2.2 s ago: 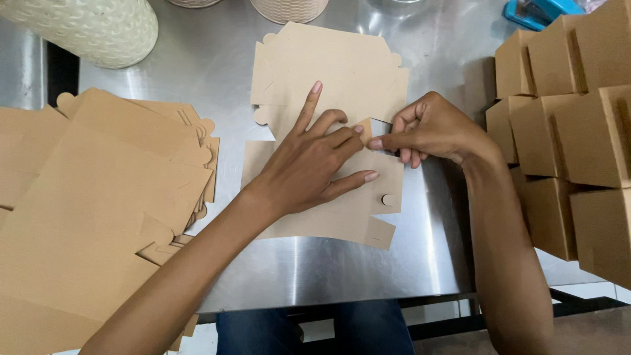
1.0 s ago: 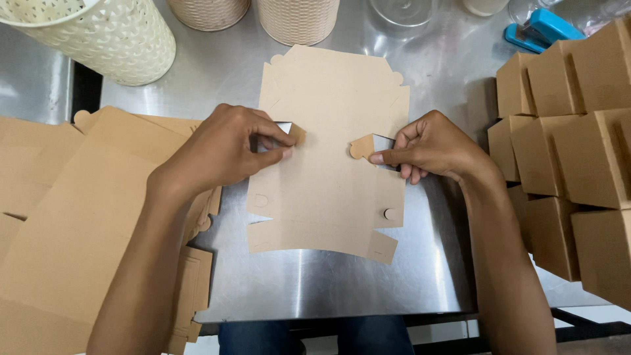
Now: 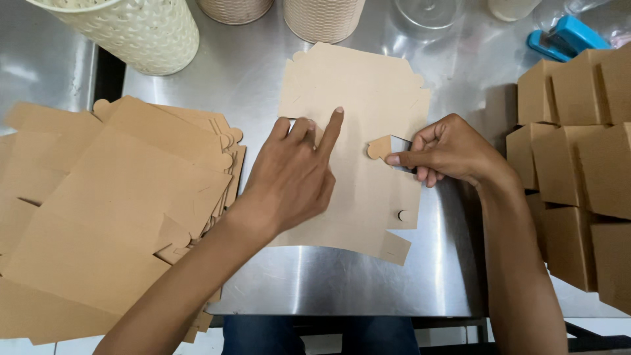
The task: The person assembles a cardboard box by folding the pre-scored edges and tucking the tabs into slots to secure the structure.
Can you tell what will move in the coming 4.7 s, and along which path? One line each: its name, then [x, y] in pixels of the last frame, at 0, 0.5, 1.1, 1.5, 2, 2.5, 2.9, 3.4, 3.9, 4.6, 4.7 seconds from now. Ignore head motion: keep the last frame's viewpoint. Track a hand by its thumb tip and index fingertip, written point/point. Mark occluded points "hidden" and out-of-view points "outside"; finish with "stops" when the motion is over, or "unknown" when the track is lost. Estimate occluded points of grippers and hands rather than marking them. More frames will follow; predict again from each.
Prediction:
left hand: [329, 165]/[340, 109] [288, 139]/[318, 108] [289, 142]/[297, 148] [285, 175]/[305, 139] [292, 198]/[301, 157] [294, 197]/[284, 200] [288, 189]/[285, 185] [299, 195]/[295, 186] [321, 140]/[314, 136] [353, 179]/[378, 154] [369, 188]/[378, 149]
right hand: [385, 161]/[416, 171] [386, 160]/[414, 171] [386, 160]/[414, 171] [385, 160]/[414, 170] [386, 160]/[415, 170] [390, 167]/[407, 171] [390, 166]/[405, 170] [384, 149]/[401, 164] [420, 138]/[435, 170] [397, 161]/[382, 193] [387, 168]/[387, 201]

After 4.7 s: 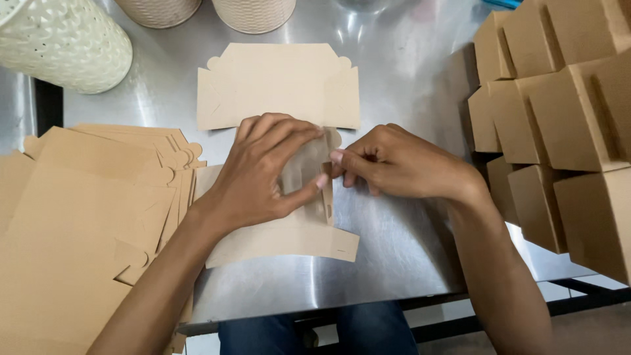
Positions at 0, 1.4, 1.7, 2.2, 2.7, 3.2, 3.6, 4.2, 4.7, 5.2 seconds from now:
flat die-cut cardboard box blank: [279, 148] [276, 150] [276, 149] [275, 135] stops
left hand: [318, 180]/[323, 137] [315, 206]/[320, 188] [316, 204]/[322, 183] [323, 198]/[319, 178] [289, 268]/[332, 233] [316, 193]/[309, 200] stops
right hand: [333, 157]/[341, 191] [320, 186]/[353, 196] [320, 186]/[353, 196] [323, 195]/[354, 200] [323, 193]/[354, 197] [322, 198]/[353, 204] [324, 205]/[354, 205] [323, 214]/[354, 206] stops

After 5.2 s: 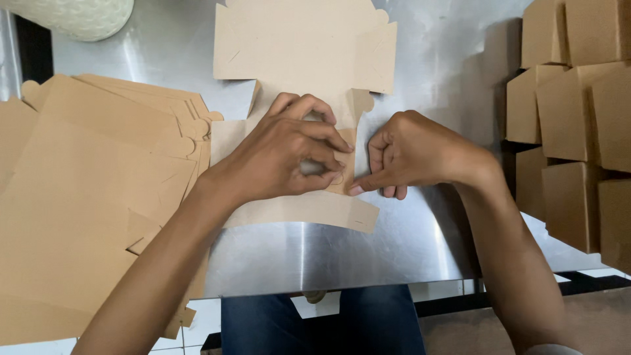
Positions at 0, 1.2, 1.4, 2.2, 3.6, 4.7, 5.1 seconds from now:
flat die-cut cardboard box blank: [302, 105] [284, 103] [280, 99] [243, 186] [232, 169] [227, 184] [226, 177]
left hand: [340, 175]/[332, 179] [362, 172]/[336, 91] [350, 152]/[331, 82] [337, 179]/[335, 163] [337, 150]/[276, 123] [320, 203]/[313, 183] [324, 196]/[301, 189]
right hand: [351, 196]/[386, 189] [376, 123]/[352, 129] [369, 110]/[338, 98] [350, 148]/[316, 128] [325, 148]/[328, 122] [316, 198]/[305, 189] [318, 207]/[312, 196]

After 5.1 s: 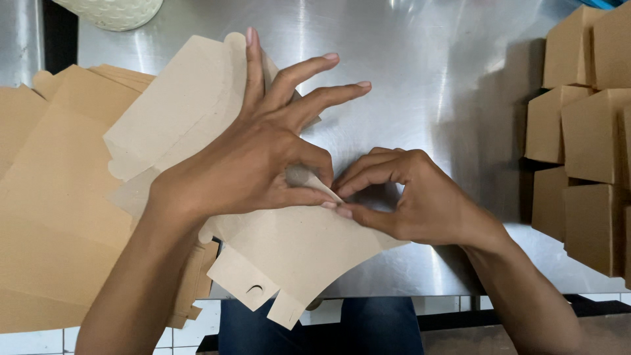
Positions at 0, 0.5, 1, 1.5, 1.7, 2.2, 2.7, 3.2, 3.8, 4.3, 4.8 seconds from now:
flat die-cut cardboard box blank: [248, 179] [249, 181] [258, 182] [253, 178] [255, 176] [263, 176] [266, 166] [298, 138] [311, 128] [318, 130] [344, 76]
left hand: [349, 206]/[324, 197] [342, 183]/[327, 184] [339, 177]/[336, 181] [340, 169]/[333, 172] [342, 167]/[331, 174] [338, 169]/[318, 173] [336, 153]/[318, 156] [283, 41]/[285, 25] [248, 234]/[250, 206] [307, 211]/[304, 198] [375, 132]/[376, 109]
right hand: [337, 215]/[333, 204] [335, 195]/[335, 199] [337, 185]/[341, 185] [338, 179]/[337, 175] [339, 172]/[340, 176] [357, 200]/[360, 195] [362, 195]/[363, 189] [388, 158]/[395, 165] [406, 116]/[405, 83] [400, 114]/[386, 92] [408, 103]/[391, 100]

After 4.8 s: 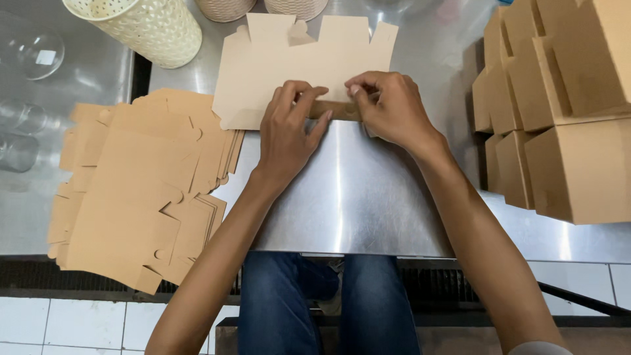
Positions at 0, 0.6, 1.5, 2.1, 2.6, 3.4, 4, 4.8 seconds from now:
flat die-cut cardboard box blank: [301, 71] [300, 75] [294, 71] [297, 71] [294, 71] [281, 71] [290, 76] [286, 80]
left hand: [327, 108]/[324, 90] [366, 150]/[353, 121] [364, 154]/[346, 118] [371, 147]/[336, 117] [366, 139]/[337, 129] [288, 103]/[287, 111] [297, 105]/[300, 117] [317, 100]/[308, 114]
right hand: [353, 87]/[345, 88] [363, 78]/[349, 80] [357, 75]/[348, 78] [357, 76]/[348, 79] [358, 75]/[349, 78] [331, 113]/[327, 109] [318, 155]/[310, 82] [319, 112]/[323, 109]

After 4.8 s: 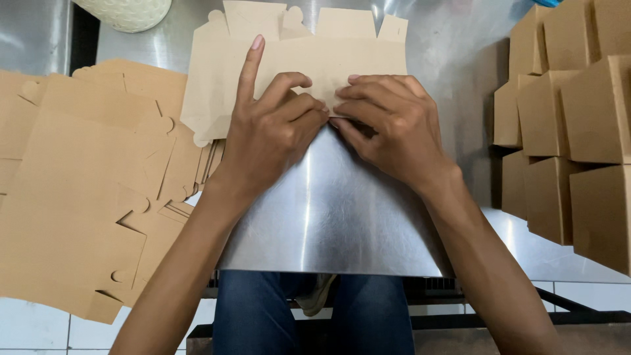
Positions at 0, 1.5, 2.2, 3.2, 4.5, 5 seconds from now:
flat die-cut cardboard box blank: [294, 69] [273, 60] [268, 63] [282, 63] [287, 65] [273, 67]
left hand: [331, 99]/[317, 115] [326, 81]/[318, 104] [322, 84]/[324, 107] [312, 95]/[311, 110] [306, 120]/[311, 139] [340, 94]/[344, 71]
right hand: [331, 113]/[338, 111] [352, 88]/[356, 95] [339, 95]/[346, 98] [336, 103]/[339, 106] [359, 92]/[348, 98] [411, 67]/[404, 47]

